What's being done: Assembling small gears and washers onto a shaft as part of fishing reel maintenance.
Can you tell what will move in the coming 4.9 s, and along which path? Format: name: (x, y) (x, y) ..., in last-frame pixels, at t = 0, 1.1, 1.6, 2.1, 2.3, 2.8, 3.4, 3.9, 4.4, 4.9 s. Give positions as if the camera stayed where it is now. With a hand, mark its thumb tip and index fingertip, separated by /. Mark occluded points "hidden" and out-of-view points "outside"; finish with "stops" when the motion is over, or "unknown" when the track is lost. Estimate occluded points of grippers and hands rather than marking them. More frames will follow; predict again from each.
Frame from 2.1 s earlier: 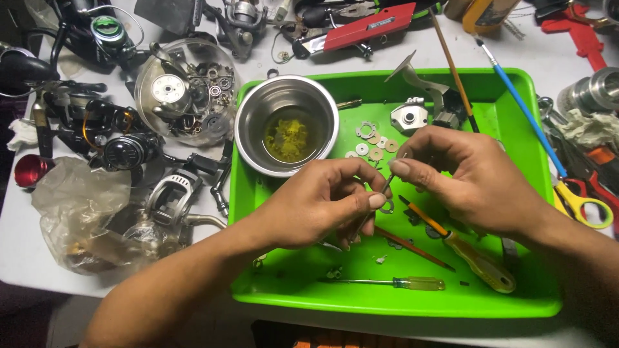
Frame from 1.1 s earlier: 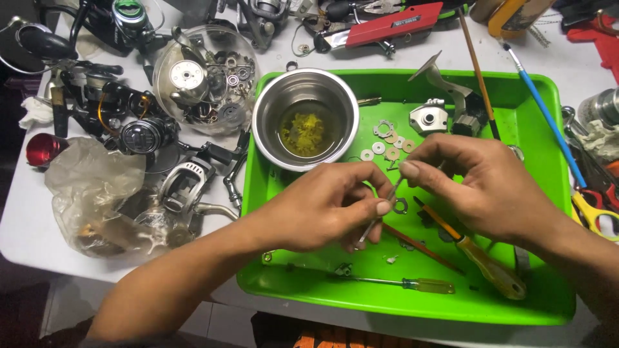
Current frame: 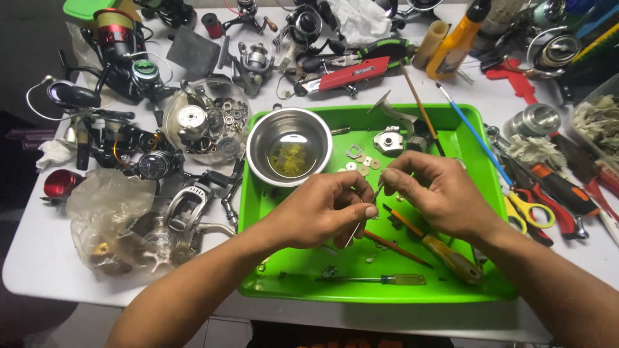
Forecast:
thin metal reel shaft: (366, 213) (372, 224) (370, 209) (373, 217) (372, 222) (373, 219) (375, 216) (373, 211) (372, 220) (371, 219)
left hand: (372, 215)/(372, 210) (379, 226)/(382, 221) (375, 210)/(380, 207) (379, 224)/(383, 215) (380, 225)/(383, 217) (379, 225)/(383, 217) (377, 223)/(383, 218) (374, 214)/(382, 211) (375, 221)/(384, 218) (376, 220)/(386, 219)
right hand: (388, 175)/(381, 183) (385, 195)/(383, 192) (409, 171)/(403, 175) (393, 188)/(389, 196) (389, 195)/(389, 202) (389, 194)/(388, 202) (409, 163)/(402, 172) (395, 183)/(392, 194) (390, 190)/(389, 202) (392, 191)/(391, 201)

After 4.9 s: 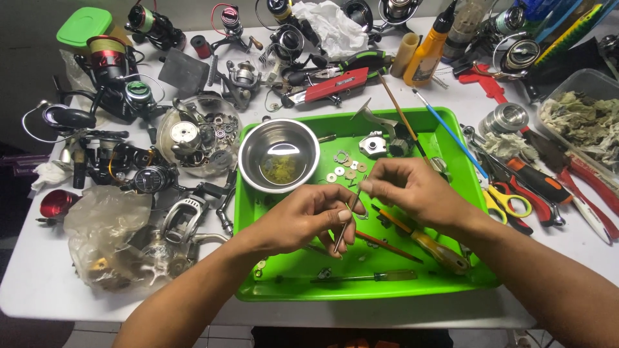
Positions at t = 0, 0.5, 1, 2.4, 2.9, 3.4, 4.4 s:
thin metal reel shaft: (349, 216) (346, 208) (353, 215) (357, 203) (354, 197) (357, 203) (357, 206)
left hand: (352, 215)/(362, 213) (345, 205)/(359, 205) (353, 224)/(366, 209) (349, 225)/(362, 205) (349, 217)/(359, 198) (352, 224)/(358, 209) (352, 226)/(359, 210)
right hand: (367, 187)/(367, 197) (369, 179)/(368, 194) (359, 187)/(367, 200) (365, 179)/(358, 174) (362, 187)/(359, 193) (363, 185)/(360, 190) (365, 185)/(365, 192)

